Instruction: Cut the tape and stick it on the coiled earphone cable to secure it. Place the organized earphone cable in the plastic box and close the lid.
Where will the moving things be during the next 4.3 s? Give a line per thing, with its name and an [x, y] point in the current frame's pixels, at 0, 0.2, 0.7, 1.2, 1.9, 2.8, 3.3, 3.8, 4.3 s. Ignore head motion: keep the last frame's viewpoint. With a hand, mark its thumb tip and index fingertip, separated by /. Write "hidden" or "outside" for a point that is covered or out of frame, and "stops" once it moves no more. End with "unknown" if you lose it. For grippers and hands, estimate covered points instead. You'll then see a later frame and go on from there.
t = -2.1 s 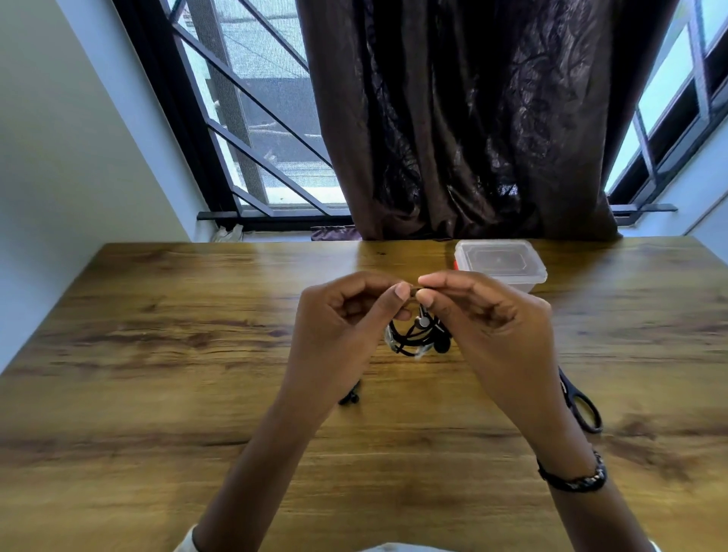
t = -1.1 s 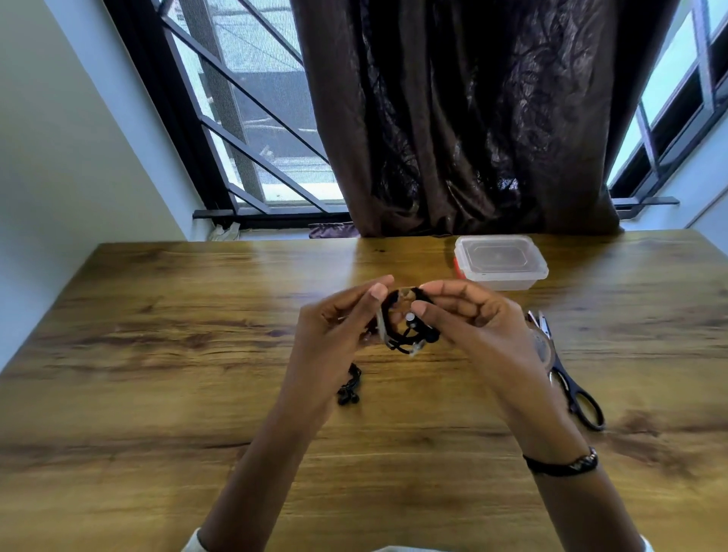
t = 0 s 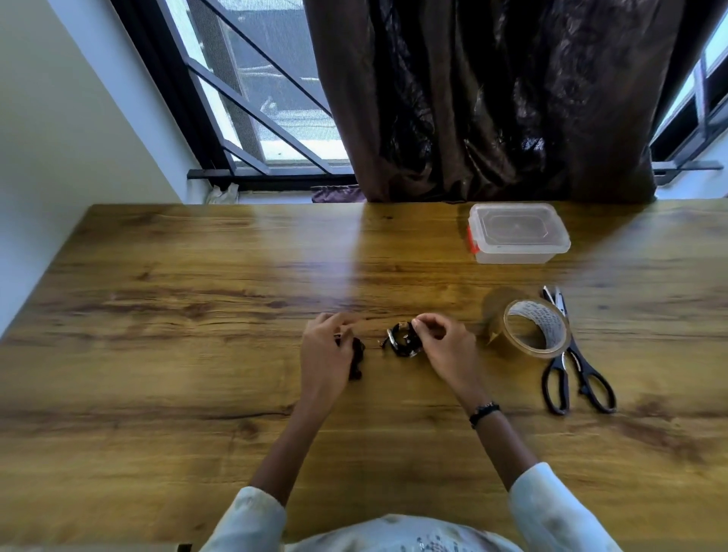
coiled black and white earphone cable: [403, 339] [402, 341] [403, 316] stops
coiled black earphone cable: [353, 356] [345, 356] [354, 320] stops
clear plastic box with red latches: [518, 241] [518, 241] [518, 241] [518, 241] [518, 238] [434, 329] [397, 411] [396, 407] [394, 405]
clear plastic lid: [520, 228] [520, 228] [520, 228] [520, 228] [520, 229] [436, 323] [398, 407] stops
left hand: [353, 330]/[357, 317] [345, 349]/[348, 329] [345, 305]/[352, 297] [399, 274]/[396, 257] [497, 241]/[480, 221] [387, 348]/[380, 320] [345, 432]/[339, 401] [327, 418]/[328, 395] [341, 411]/[343, 395]
right hand: [415, 322]/[418, 316] [409, 330]/[414, 319] [413, 308]/[416, 299] [478, 264]/[475, 261] [557, 235]/[564, 227] [491, 336]/[496, 310] [452, 428]/[460, 398] [360, 490]/[352, 368] [375, 456]/[343, 364]

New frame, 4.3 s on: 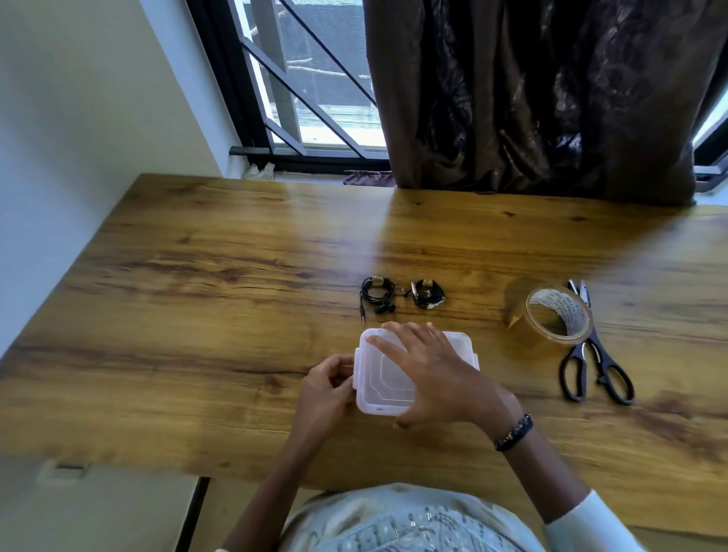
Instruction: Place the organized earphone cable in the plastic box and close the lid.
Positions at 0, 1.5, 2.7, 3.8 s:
clear plastic lid: [414, 371] [528, 363] [529, 403] [529, 399]
left hand: [361, 374]/[364, 361] [471, 398]/[473, 349] [536, 426]/[510, 371] [404, 282]/[411, 283]
right hand: [391, 418]/[367, 329] [569, 328]/[522, 318] [568, 383]/[557, 368] [437, 283]/[440, 284]

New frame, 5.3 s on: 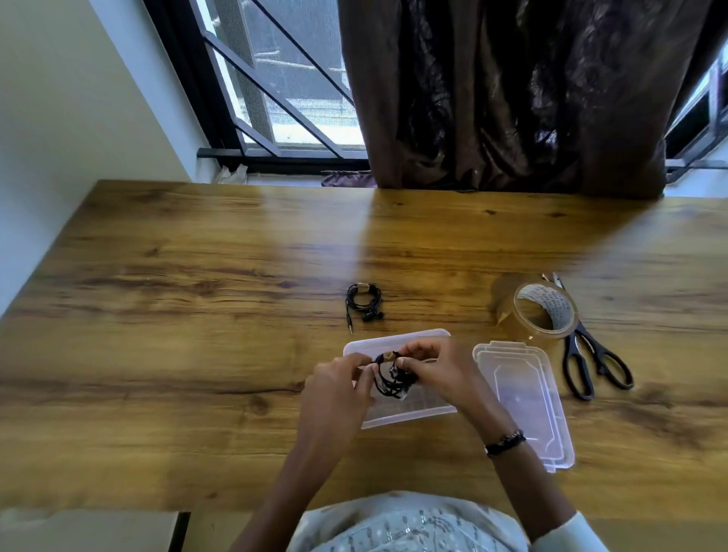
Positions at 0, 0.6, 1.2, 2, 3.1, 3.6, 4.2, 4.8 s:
coiled black and white earphone cable: [394, 376] [377, 384] [381, 375] stops
coiled black earphone cable: [364, 300] [364, 300] [364, 300] [363, 301] [422, 371] stops
left hand: [372, 361]/[371, 355] [350, 365]/[352, 344] [352, 335]/[351, 322] [351, 289]/[349, 287] [407, 351]/[401, 351] [394, 352]/[401, 363] [411, 356]/[407, 333] [433, 427]/[415, 321]
right hand: [400, 360]/[396, 354] [384, 363]/[382, 353] [390, 324]/[385, 324] [374, 290]/[373, 284] [424, 352]/[427, 341] [435, 358]/[430, 355] [471, 347]/[472, 328] [519, 400]/[549, 363]

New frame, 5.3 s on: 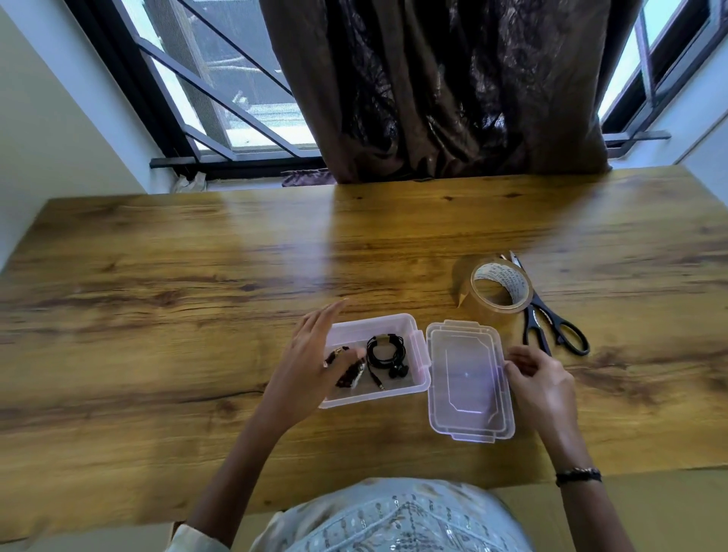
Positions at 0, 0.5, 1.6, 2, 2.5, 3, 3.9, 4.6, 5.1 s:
clear plastic lid: [469, 380] [469, 377] [369, 355] stops
left hand: [366, 347]/[347, 299] [325, 346]/[321, 316] [310, 360]/[311, 347] [303, 355]/[310, 346] [309, 361]/[310, 350] [307, 359]/[314, 354] [416, 368]/[397, 311] stops
right hand: [508, 362]/[508, 348] [503, 346]/[499, 341] [352, 393]/[339, 384] [354, 407]/[340, 400] [427, 342]/[418, 341] [426, 343]/[415, 344] [428, 340]/[413, 321] [429, 332]/[421, 326] [412, 336]/[422, 329]

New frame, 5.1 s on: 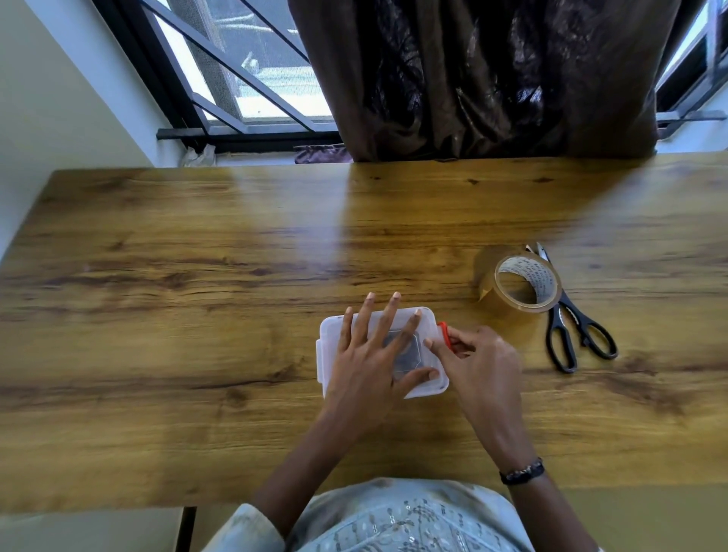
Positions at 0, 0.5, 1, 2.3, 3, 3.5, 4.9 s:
coiled black and white earphone cable: [357, 357] [357, 357] [357, 357] [357, 357] [357, 357] [359, 346] [495, 181]
coiled black earphone cable: [406, 349] [406, 349] [406, 349] [406, 349] [406, 349] [405, 335] [527, 178]
clear plastic box with red latches: [383, 356] [381, 357] [374, 360] [384, 359] [384, 360] [381, 347] [513, 185]
clear plastic lid: [383, 353] [381, 354] [374, 356] [384, 356] [383, 357] [381, 342] [514, 179]
left hand: [432, 366]/[416, 308] [433, 366]/[418, 312] [377, 339]/[353, 295] [332, 359]/[319, 337] [331, 365]/[308, 335] [334, 362]/[315, 332] [473, 193]/[470, 174]
right hand: [431, 335]/[442, 327] [433, 334]/[434, 328] [379, 344]/[382, 315] [348, 375]/[348, 333] [428, 344]/[443, 304] [441, 351]/[446, 317] [560, 178]/[557, 178]

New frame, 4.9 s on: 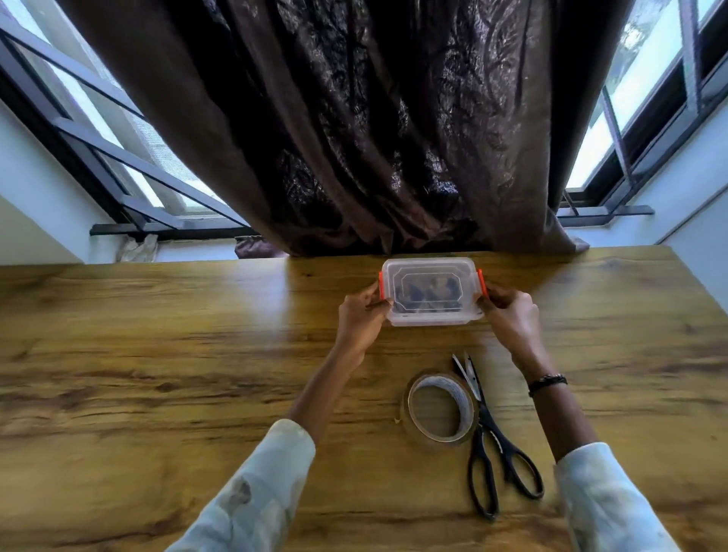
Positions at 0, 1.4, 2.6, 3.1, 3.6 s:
coiled black and white earphone cable: [414, 290] [428, 295] stops
clear plastic box with red latches: [432, 295] [444, 305] stops
roll of brown tape: [438, 406] [438, 406] [437, 406] [429, 369] [431, 368]
black-handled scissors: [487, 426] [487, 426] [517, 457] [496, 407] [480, 395]
left hand: [391, 303]/[389, 282] [446, 481]/[449, 465] [442, 444]/[458, 417] [441, 403]/[452, 377] [441, 399]/[455, 378]
right hand: [476, 290]/[477, 287] [465, 472]/[522, 431] [491, 506]/[524, 486] [472, 451]/[513, 429] [460, 431]/[501, 415]

